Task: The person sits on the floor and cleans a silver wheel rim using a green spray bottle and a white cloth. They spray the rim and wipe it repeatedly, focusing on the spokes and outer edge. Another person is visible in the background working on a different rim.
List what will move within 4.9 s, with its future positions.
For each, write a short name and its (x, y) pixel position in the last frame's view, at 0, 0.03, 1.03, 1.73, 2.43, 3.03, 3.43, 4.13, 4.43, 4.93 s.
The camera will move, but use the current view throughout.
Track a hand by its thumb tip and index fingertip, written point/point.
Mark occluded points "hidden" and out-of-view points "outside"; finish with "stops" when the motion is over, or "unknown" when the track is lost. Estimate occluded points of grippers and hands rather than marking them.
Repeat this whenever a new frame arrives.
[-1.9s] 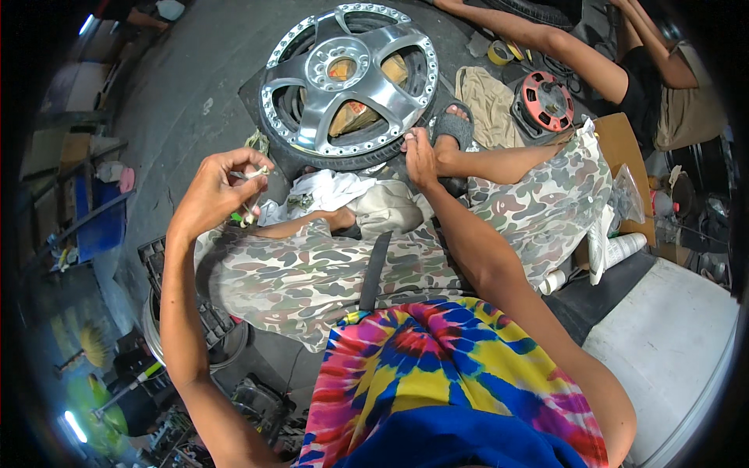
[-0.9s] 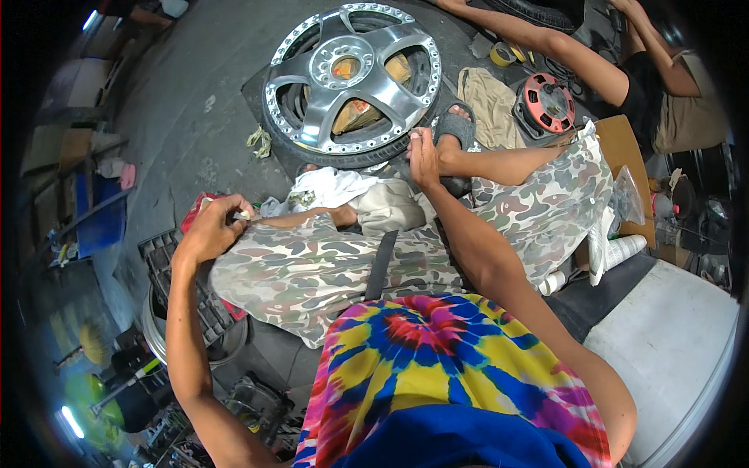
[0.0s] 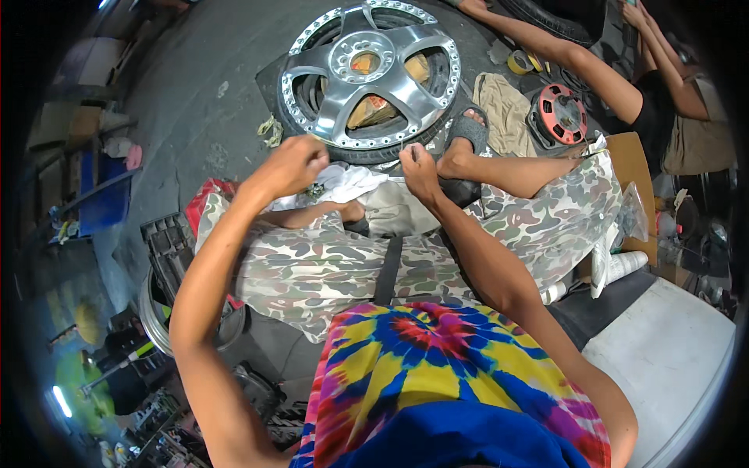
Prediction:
small yellow-handled blade: hidden hidden hidden hidden hidden hidden hidden hidden (414, 167) (420, 69)
white cloth: (342, 184) (342, 184) (342, 184) (342, 184) (342, 184) (313, 191) (315, 189) (338, 193) (338, 179) (338, 179)
crumpled masking tape wad: (316, 175) (320, 177) (255, 135) (211, 152) (261, 139) (276, 167) (231, 164) (260, 153) (279, 136) (279, 136)
crumpled masking tape strip: (270, 131) (270, 131) (270, 131) (270, 131) (268, 131) (293, 155) (262, 159) (288, 154) hidden hidden
crumpled masking tape clump: (312, 191) (312, 191) (312, 191) (312, 191) (310, 179) (323, 186) (286, 153) hidden hidden hidden
white cigarette: hidden hidden hidden (216, 139) hidden hidden hidden (245, 158) hidden hidden
left hand: (317, 164)/(319, 158) (328, 160)/(332, 153) (265, 130)/(271, 135) (225, 144)/(222, 135) (291, 156)/(281, 141) (304, 173)/(295, 167) (277, 161)/(270, 150) (273, 163)/(263, 151) (259, 154)/(255, 153) (258, 164)/(251, 160)
right hand: (402, 150)/(406, 158) (401, 151)/(405, 158) (405, 165)/(410, 177) (415, 190)/(418, 196) (330, 193)/(330, 174) (348, 188)/(355, 180) (330, 159)/(349, 139) (389, 214)/(393, 207) (411, 172)/(423, 172) (422, 70)/(419, 65)

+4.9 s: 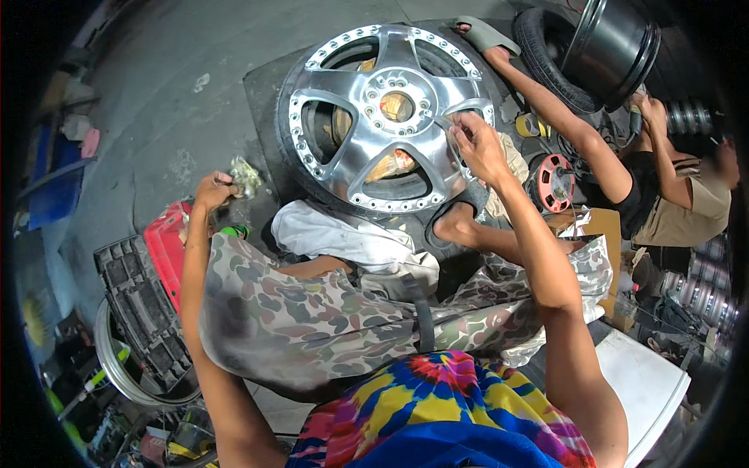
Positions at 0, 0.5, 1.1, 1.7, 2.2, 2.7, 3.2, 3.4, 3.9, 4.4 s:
small yellow-handled blade: (449, 126) (446, 127) (443, 135) (434, 140) (402, 158) (387, 136) (426, 157) (458, 135) (436, 134) (432, 151)
left hand: (229, 191)/(221, 184) (303, 141)/(292, 138) (447, 190)/(437, 177) (435, 189)/(424, 179) (403, 185)/(388, 179) (348, 175)/(341, 143) (360, 204)/(350, 172) (419, 211)/(396, 190) (434, 176)/(423, 172) (426, 174)/(420, 172)
right hand: (452, 128)/(449, 121) (450, 130)/(443, 118) (444, 136)/(439, 125) (432, 142)/(429, 134) (397, 143)/(401, 134) (387, 127)/(395, 119) (435, 154)/(433, 161) (458, 129)/(456, 136) (436, 133)/(435, 125) (426, 141)/(429, 132)

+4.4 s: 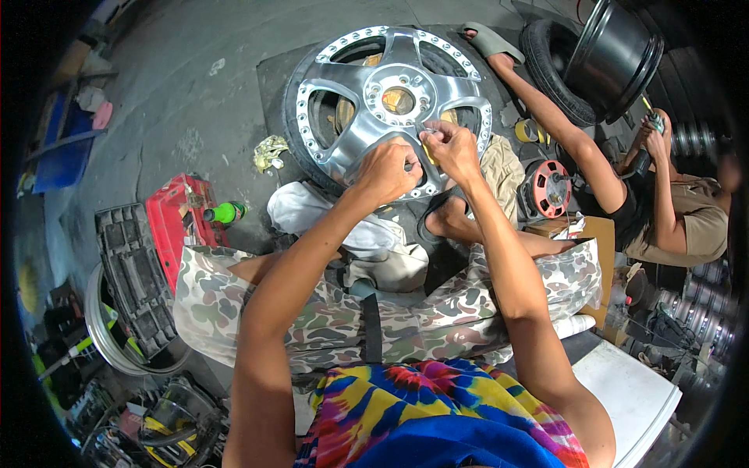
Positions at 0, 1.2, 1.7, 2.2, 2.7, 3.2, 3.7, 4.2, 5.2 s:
small yellow-handled blade: (427, 146) (417, 131) (422, 172) (458, 141) (434, 157) (414, 149) (403, 151) (365, 131) (449, 131)
left hand: (417, 168)/(411, 166) (356, 174)/(335, 148) (374, 177)/(354, 173) (436, 169)/(413, 164) (396, 150)/(386, 157) (407, 169)/(392, 172) (398, 168)/(385, 168) (364, 149)/(356, 150) (432, 187)/(408, 181)
right hand: (422, 136)/(425, 128) (412, 119)/(416, 120) (431, 176)/(429, 171) (463, 149)/(454, 140) (429, 149)/(432, 150) (410, 142)/(415, 130) (401, 143)/(408, 132) (366, 123)/(378, 115) (447, 129)/(444, 133)

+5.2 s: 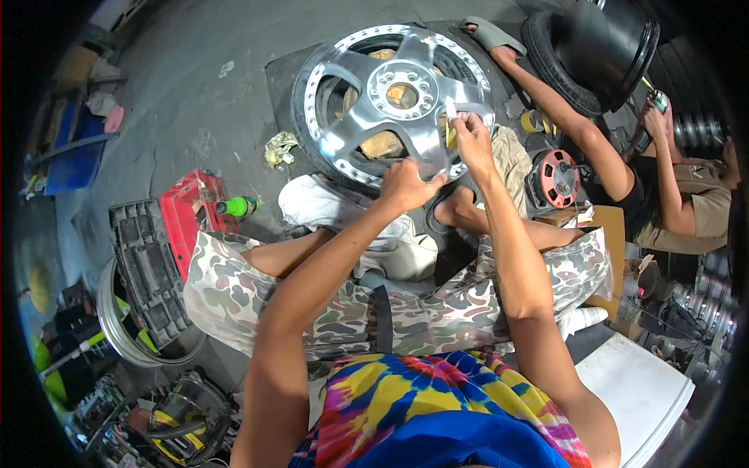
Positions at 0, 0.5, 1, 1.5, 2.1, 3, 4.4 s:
small yellow-handled blade: (451, 122) (435, 138) (410, 140) (378, 132) (435, 126) (419, 139) (373, 130)
left hand: (437, 177)/(413, 172) (420, 160)/(413, 163) (394, 151)/(392, 152) (347, 152)/(344, 138) (368, 194)/(351, 175) (410, 161)/(404, 159) (360, 158)/(338, 119)
right hand: (449, 119)/(447, 124) (432, 128)/(434, 121) (406, 130)/(412, 123) (377, 121)/(385, 114) (432, 115)/(437, 109) (416, 128)/(420, 118) (375, 117)/(387, 111)

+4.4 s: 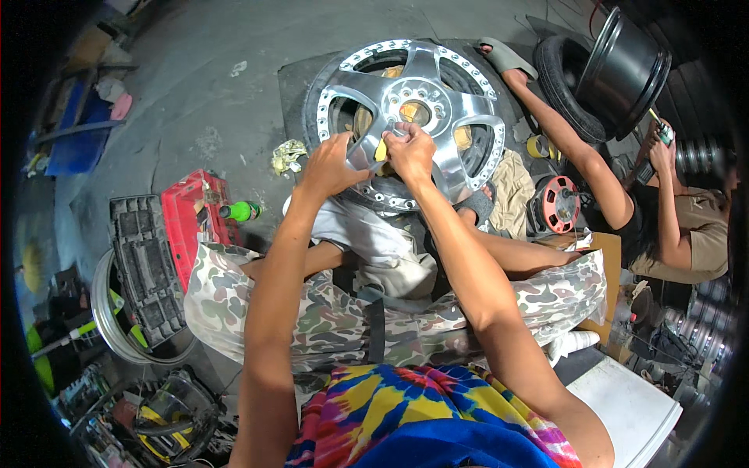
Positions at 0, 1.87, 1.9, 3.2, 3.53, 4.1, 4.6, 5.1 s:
small yellow-handled blade: (383, 145) (394, 161) (394, 162) (398, 120) (382, 131) (350, 133) (366, 58) (356, 61)
left hand: (368, 173)/(350, 132) (376, 132)/(382, 137) (369, 128)/(375, 133) (394, 166)/(393, 166) (387, 189)/(380, 195) (346, 181)/(345, 191) (383, 146)/(358, 122) (385, 157)/(366, 134)
right hand: (386, 133)/(398, 127) (390, 148)/(387, 139) (389, 151)/(386, 144) (397, 115)/(398, 107) (381, 129)/(384, 120) (357, 132)/(358, 130) (361, 61)/(357, 54) (351, 66)/(351, 60)

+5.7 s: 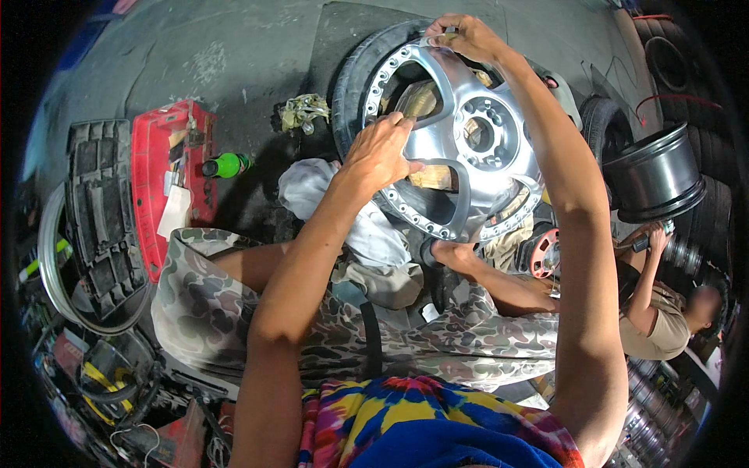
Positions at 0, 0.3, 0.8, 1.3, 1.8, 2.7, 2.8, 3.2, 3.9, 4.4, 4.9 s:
silver five-spoke wheel rim: (479, 133) (477, 133) (477, 133) (477, 133) (473, 132) (474, 120) (478, 122) (474, 120) stops
small yellow-handled blade: (439, 37) (446, 43) (472, 87) (471, 100) (469, 111) (507, 145) (514, 175) (491, 207) (486, 152) (479, 167) (475, 216)
left hand: (420, 165)/(410, 125) (417, 165)/(409, 125) (414, 162)/(408, 119) (413, 166)/(406, 119) (415, 163)/(407, 117) (451, 184)/(419, 149) (451, 188)/(423, 157) (411, 107)/(423, 68) (414, 146)/(397, 123) (417, 148)/(397, 124) (422, 147)/(394, 117)
right hand: (432, 43)/(437, 40) (439, 49)/(441, 45) (462, 86)/(457, 77) (462, 101)/(459, 89) (458, 112)/(456, 99) (508, 147)/(507, 147) (520, 165)/(517, 167) (496, 212)/(496, 212) (481, 159)/(486, 148) (476, 174)/(484, 165) (469, 221)/(475, 221)

